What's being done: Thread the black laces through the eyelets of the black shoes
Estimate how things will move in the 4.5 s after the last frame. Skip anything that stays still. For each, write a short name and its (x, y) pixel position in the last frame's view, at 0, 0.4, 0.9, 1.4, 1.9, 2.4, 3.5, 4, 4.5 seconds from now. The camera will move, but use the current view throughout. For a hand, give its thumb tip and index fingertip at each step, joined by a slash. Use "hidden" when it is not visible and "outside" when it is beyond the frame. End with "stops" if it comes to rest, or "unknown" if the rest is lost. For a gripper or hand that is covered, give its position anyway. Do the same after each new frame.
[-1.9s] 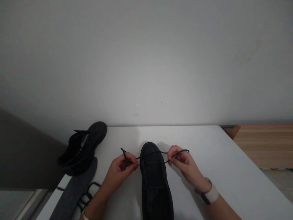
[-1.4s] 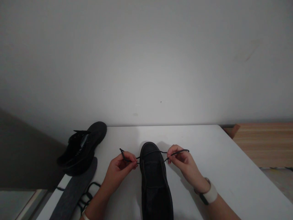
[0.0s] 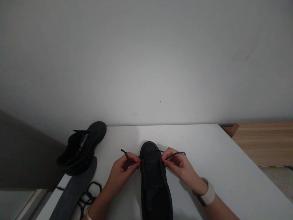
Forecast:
black shoelace: (151, 152) (151, 151) (153, 154) (152, 156) (177, 161) (119, 164) (146, 160) (149, 153) (149, 153)
black leather shoe: (154, 180) (154, 180) (154, 180) (154, 180) (154, 184) (155, 184) (154, 196) (155, 184) (154, 184)
left hand: (140, 163)/(138, 163) (140, 162)/(138, 162) (139, 164)/(139, 162) (134, 169)/(129, 188) (147, 167)/(148, 164) (146, 160)/(150, 160) (130, 172)/(129, 178) (135, 174)/(137, 182) (136, 165)/(139, 169)
right hand: (163, 160)/(162, 161) (161, 161)/(164, 159) (165, 161)/(166, 161) (171, 170)/(175, 177) (161, 165)/(155, 164) (161, 163)/(155, 163) (156, 180)/(152, 183) (150, 204)/(152, 203) (155, 202)/(158, 202)

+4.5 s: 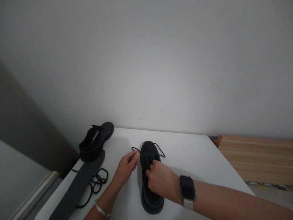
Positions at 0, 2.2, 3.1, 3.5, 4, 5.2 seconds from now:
black shoelace: (150, 147) (169, 155) (175, 145) (161, 151) (160, 153) (158, 148)
left hand: (140, 153)/(141, 159) (155, 164)/(154, 147) (160, 139)/(169, 140) (108, 123)/(112, 125) (101, 134)/(104, 136) (130, 140)/(133, 139)
right hand: (152, 184)/(154, 185) (202, 149)/(211, 150) (203, 130)/(207, 129) (228, 135)/(231, 137) (221, 151)/(229, 153) (169, 145)/(169, 147)

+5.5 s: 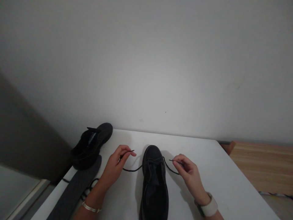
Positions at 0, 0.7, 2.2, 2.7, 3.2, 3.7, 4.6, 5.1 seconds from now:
black shoelace: (161, 158) (161, 156) (162, 156) (163, 156) hidden hidden (167, 178) (165, 172)
black leather shoe: (154, 183) (154, 183) (154, 183) (154, 184) (155, 186) (154, 187) (154, 194) (154, 194)
left hand: (130, 153)/(130, 152) (142, 165)/(142, 166) (143, 164)/(146, 164) (146, 169)/(148, 161) (147, 171)/(152, 167) (147, 167)/(151, 166) (111, 159)/(109, 160) (144, 177)/(140, 190)
right hand: (173, 161)/(173, 163) (166, 168)/(168, 172) (167, 168)/(163, 168) (165, 174)/(161, 171) (163, 172)/(154, 165) (162, 169)/(153, 164) (245, 175)/(244, 173) (169, 181)/(169, 189)

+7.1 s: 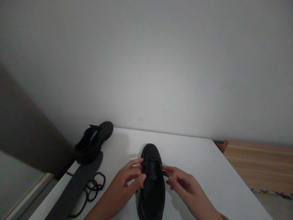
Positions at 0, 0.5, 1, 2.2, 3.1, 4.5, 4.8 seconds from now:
black shoelace: (152, 160) (151, 160) (152, 160) (158, 179) (155, 163) (154, 161) (154, 161)
left hand: (146, 175)/(144, 190) (150, 184)/(145, 199) (146, 184)/(140, 201) unknown
right hand: (168, 177)/(172, 192) (162, 186)/(172, 201) (170, 188)/(177, 205) (166, 190)/(159, 193) (188, 166)/(186, 164) (169, 168)/(166, 165) (165, 169)/(163, 169)

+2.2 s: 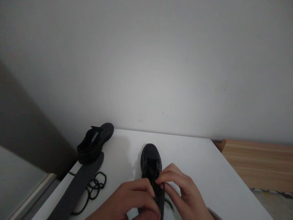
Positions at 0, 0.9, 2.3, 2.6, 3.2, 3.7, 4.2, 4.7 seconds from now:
black shoelace: (156, 174) (154, 161) (153, 160) stops
right hand: (163, 184)/(156, 187) (185, 164)/(184, 162) (167, 166)/(164, 163) (163, 167)/(162, 167) (164, 166)/(161, 164) (162, 167)/(159, 166) (163, 169)/(158, 166) (160, 175)/(152, 167)

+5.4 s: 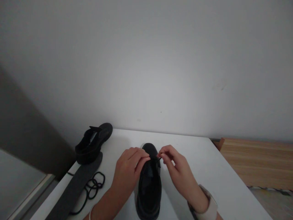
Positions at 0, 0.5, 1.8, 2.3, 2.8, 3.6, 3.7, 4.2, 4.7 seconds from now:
black shoelace: (154, 158) (152, 162) stops
left hand: (145, 156)/(147, 159) (139, 157)/(138, 162) (150, 181)/(144, 193) (143, 177)/(142, 188) (160, 208)/(157, 216) (131, 159)/(133, 147) (129, 156)/(125, 141) (134, 164)/(136, 165) (137, 170)/(141, 171)
right hand: (162, 154)/(160, 157) (169, 156)/(168, 158) (160, 185)/(171, 203) (162, 178)/(165, 192) (161, 187)/(160, 201) (178, 162)/(176, 167) (181, 160)/(179, 167) (165, 180)/(162, 175) (173, 176)/(170, 166)

